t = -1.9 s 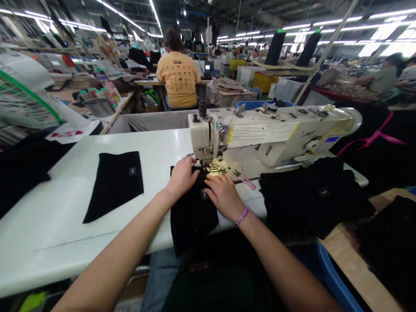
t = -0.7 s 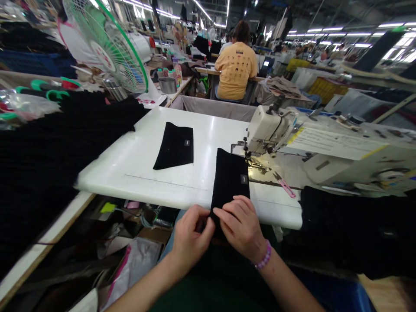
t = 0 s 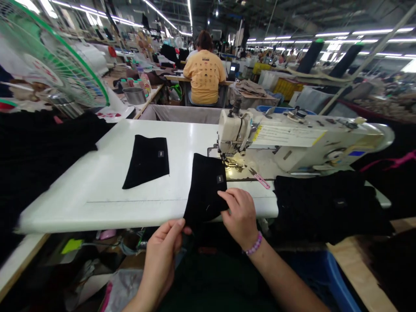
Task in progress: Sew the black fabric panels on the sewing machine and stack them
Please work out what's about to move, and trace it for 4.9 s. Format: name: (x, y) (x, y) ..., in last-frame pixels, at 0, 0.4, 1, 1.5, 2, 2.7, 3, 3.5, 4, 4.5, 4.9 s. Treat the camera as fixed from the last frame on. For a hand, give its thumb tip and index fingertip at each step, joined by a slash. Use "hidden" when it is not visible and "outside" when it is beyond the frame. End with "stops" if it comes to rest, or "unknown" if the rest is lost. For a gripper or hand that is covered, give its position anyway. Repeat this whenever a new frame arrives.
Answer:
black fabric panel with small label: (205, 188) (212, 188) (217, 191) (216, 189) (218, 186) (221, 182) (218, 173) (216, 160) (213, 150) (212, 144) (210, 139)
left hand: (185, 218)/(188, 231) (187, 219)/(189, 233) (195, 226)/(192, 237) (191, 222)/(190, 237) (205, 221)/(202, 213) (227, 212)/(228, 211) (225, 198)/(230, 186) (224, 188)/(227, 178) (221, 181)/(225, 178) (221, 173)/(222, 174) (220, 164)/(222, 166)
right hand: (228, 205)/(218, 195) (231, 214)/(231, 203) (234, 215)/(237, 211) (236, 218)/(229, 214) (234, 214)/(231, 218) (237, 214)/(232, 215) (236, 216)/(230, 217) (233, 203)/(227, 205) (228, 185)/(224, 187) (226, 173)/(223, 173) (228, 170)/(224, 169)

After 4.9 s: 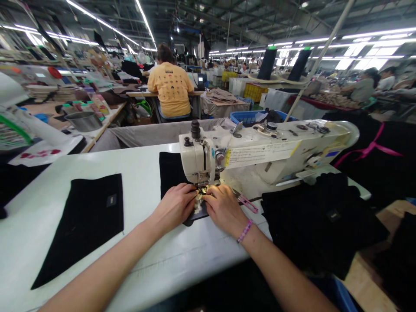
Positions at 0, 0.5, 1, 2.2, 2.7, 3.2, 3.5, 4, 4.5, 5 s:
black fabric panel with small label: (173, 176) (168, 175) (157, 209) (55, 230) (37, 238) (17, 247) stops
black fabric panel with small label: (323, 220) (323, 220) (323, 220) (323, 220) (328, 224) (232, 275) (232, 283) (242, 306) (236, 298) (237, 306)
left hand: (196, 198)/(200, 198) (194, 196)/(198, 190) (178, 232)/(179, 215) (84, 215)/(62, 196) unknown
right hand: (207, 202)/(203, 202) (214, 220)/(207, 215) (257, 242)/(250, 237) (295, 233)/(294, 223) (359, 219)/(348, 217) outside (265, 296)/(269, 283) (228, 271)/(242, 268) (231, 273)/(235, 273) (234, 279)/(234, 283)

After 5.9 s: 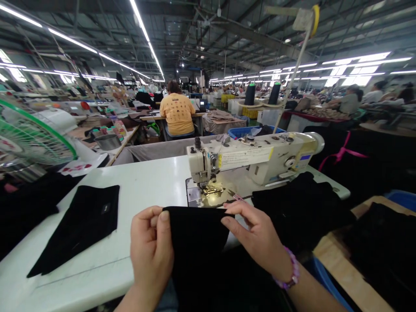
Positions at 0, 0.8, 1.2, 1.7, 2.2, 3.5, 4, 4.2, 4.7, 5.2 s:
black fabric panel with small label: (198, 247) (218, 247) (214, 249) (191, 253) (196, 242) (195, 236) (198, 233) (193, 230) (190, 225) (185, 225)
left hand: (166, 214)/(163, 211) (192, 222)/(203, 201) (211, 215)/(219, 221) (198, 197)/(199, 202) (199, 196)/(199, 199) (197, 190)/(197, 195) (195, 197)/(196, 189) (174, 231)/(178, 225) (178, 276)/(176, 280) (168, 279)/(170, 281)
right hand: (224, 220)/(224, 219) (221, 218)/(226, 218) (216, 224)/(215, 211) (206, 274)/(222, 295) (205, 221)/(203, 213) (203, 212)/(202, 204) (208, 212)/(204, 207) (218, 228)/(204, 220) (190, 265)/(185, 271) (185, 266)/(172, 269)

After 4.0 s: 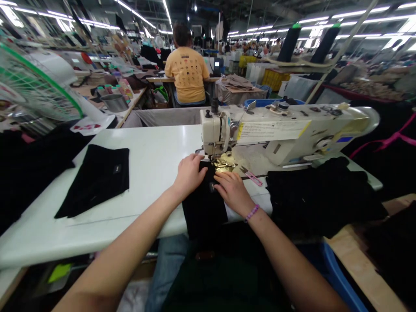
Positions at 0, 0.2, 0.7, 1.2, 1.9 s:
black fabric panel with small label: (204, 204) (200, 202) (196, 196) (191, 196) (191, 198)
left hand: (204, 169)/(205, 161) (182, 200)/(186, 195) (185, 239)/(183, 242) (175, 242)/(177, 245) (174, 245)/(181, 246)
right hand: (216, 186)/(212, 180) (227, 203)/(213, 193) (197, 233)/(193, 238) (192, 234)/(179, 236) (191, 239)/(176, 237)

